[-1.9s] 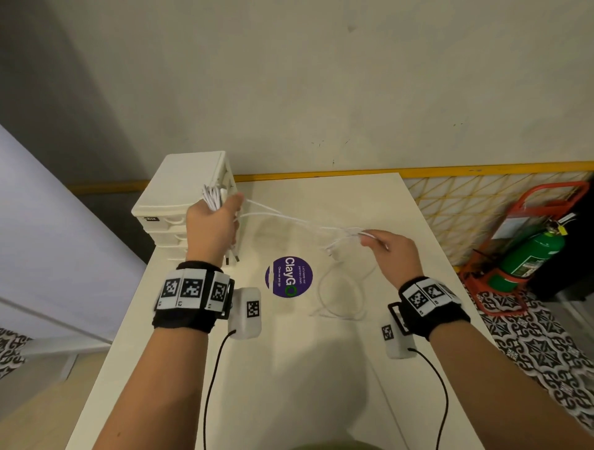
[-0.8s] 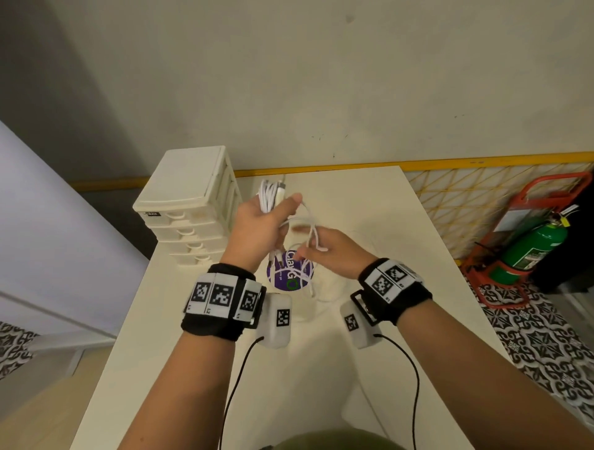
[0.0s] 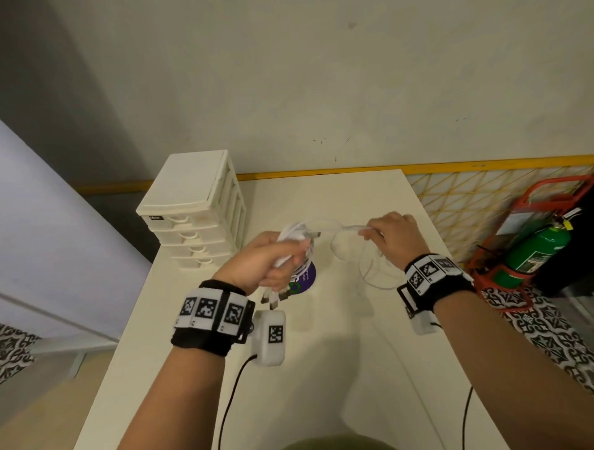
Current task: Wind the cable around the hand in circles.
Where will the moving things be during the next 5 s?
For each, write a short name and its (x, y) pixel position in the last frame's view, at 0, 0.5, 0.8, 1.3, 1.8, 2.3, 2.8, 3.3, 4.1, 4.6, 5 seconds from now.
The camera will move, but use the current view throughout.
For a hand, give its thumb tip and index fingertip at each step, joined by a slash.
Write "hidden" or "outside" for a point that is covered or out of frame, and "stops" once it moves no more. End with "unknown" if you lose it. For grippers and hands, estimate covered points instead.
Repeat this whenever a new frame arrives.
white cable bundle: (294, 239) (268, 212) (225, 198) (242, 184) (284, 214) (296, 208) (236, 183) (311, 230) (249, 197) (311, 226) (266, 189)
left hand: (312, 242)/(297, 264) (250, 175)/(266, 205) (193, 159)/(213, 175) (257, 169)/(259, 191) (309, 213)/(297, 231) (291, 173)/(308, 190) (266, 172)/(265, 181) (332, 228)/(325, 241) (288, 201)/(280, 200) (319, 216)/(316, 237) (246, 147)/(258, 172)
right hand: (361, 230)/(371, 242) (357, 247)/(355, 239) (344, 264)/(347, 254) (343, 257)/(351, 217) (336, 226)/(353, 179) (312, 247)/(310, 259) (297, 280)/(292, 281) (325, 208)/(317, 195) (302, 253)/(299, 257) (327, 207)/(322, 205) (319, 269)/(319, 267)

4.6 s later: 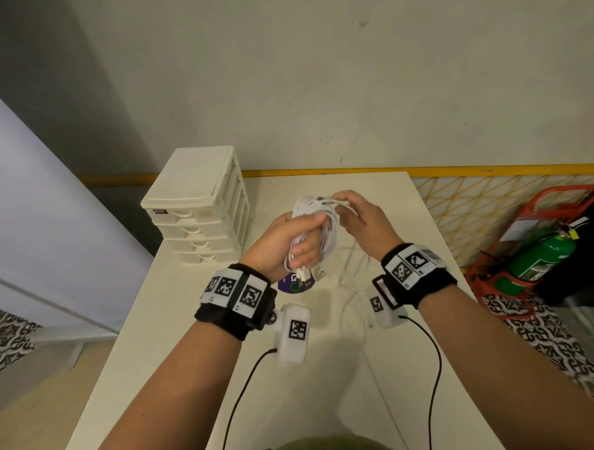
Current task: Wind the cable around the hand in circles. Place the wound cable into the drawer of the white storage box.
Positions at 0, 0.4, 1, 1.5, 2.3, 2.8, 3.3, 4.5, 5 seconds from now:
white cable bundle: (316, 225) (272, 187) (275, 209) (308, 229) (328, 219) (266, 191) (315, 249) (288, 273) (180, 268)
left hand: (324, 216)/(321, 237) (254, 143)/(265, 169) (315, 214)/(294, 233) (325, 244)/(307, 258) (335, 194)/(337, 220) (289, 171)/(296, 179) (328, 223)/(327, 260) (286, 228)/(293, 241) (177, 230)/(190, 233)
right hand: (333, 207)/(327, 205) (322, 269)/(322, 267) (307, 250)/(306, 250) (353, 233)/(352, 232) (337, 225)/(340, 244) (307, 278)/(298, 258) (317, 239)/(321, 224) (291, 230)/(291, 241) (189, 227)/(186, 247)

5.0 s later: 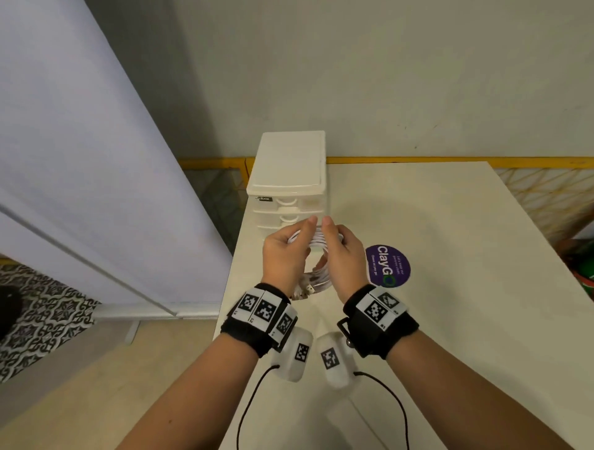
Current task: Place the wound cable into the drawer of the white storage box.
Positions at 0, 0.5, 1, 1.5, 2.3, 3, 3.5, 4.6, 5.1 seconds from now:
white cable bundle: (314, 260) (224, 200) (240, 176) (233, 189) (227, 212) (267, 237) (269, 231) stops
translucent white plastic drawer: (274, 231) (274, 231) (291, 233) (288, 237) (284, 259) (288, 266) stops
left hand: (311, 220)/(319, 224) (247, 181)/(255, 196) (257, 168)/(261, 184) (258, 170)/(262, 184) (257, 174)/(255, 189) (290, 212)/(291, 239) (285, 221)/(287, 229) (291, 245)/(298, 240) (289, 260)/(285, 250)
right hand: (327, 217)/(317, 239) (307, 245)/(303, 249) (294, 236)/(294, 241) (291, 242)/(290, 251) (283, 288)/(287, 308) (303, 240)/(303, 228) (309, 239)/(308, 226) (309, 240)/(308, 230) (305, 250)/(306, 238)

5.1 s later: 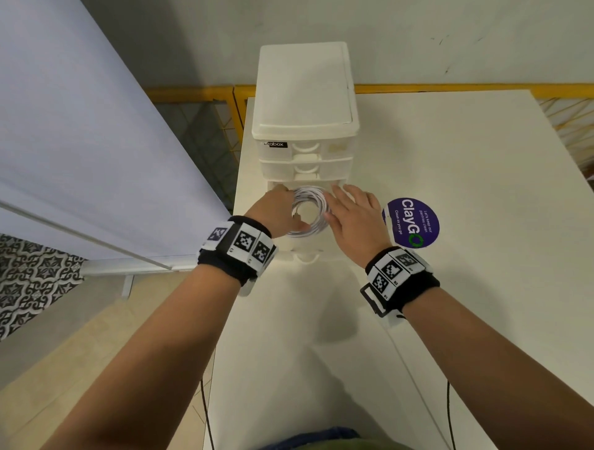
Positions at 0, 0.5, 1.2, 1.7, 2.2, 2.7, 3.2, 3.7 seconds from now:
white cable bundle: (307, 211) (304, 218) (288, 205) (288, 205) (288, 205) hidden hidden hidden
translucent white plastic drawer: (306, 232) (306, 232) (305, 224) (306, 209) (305, 195) (306, 192) (306, 185) (307, 185)
left hand: (304, 223)/(298, 210) (308, 218)/(300, 201) (284, 114)/(263, 100) (284, 118)/(269, 118) (283, 117)/(269, 113) (283, 117)/(265, 107) (284, 119)/(267, 111) (275, 127)/(244, 109)
right hand: (327, 212)/(325, 195) (314, 257)/(313, 211) (317, 251)/(314, 210) (317, 224)/(317, 187) (318, 201)/(318, 184) (321, 189)/(340, 165) (314, 190)/(343, 166) (344, 235)/(354, 205)

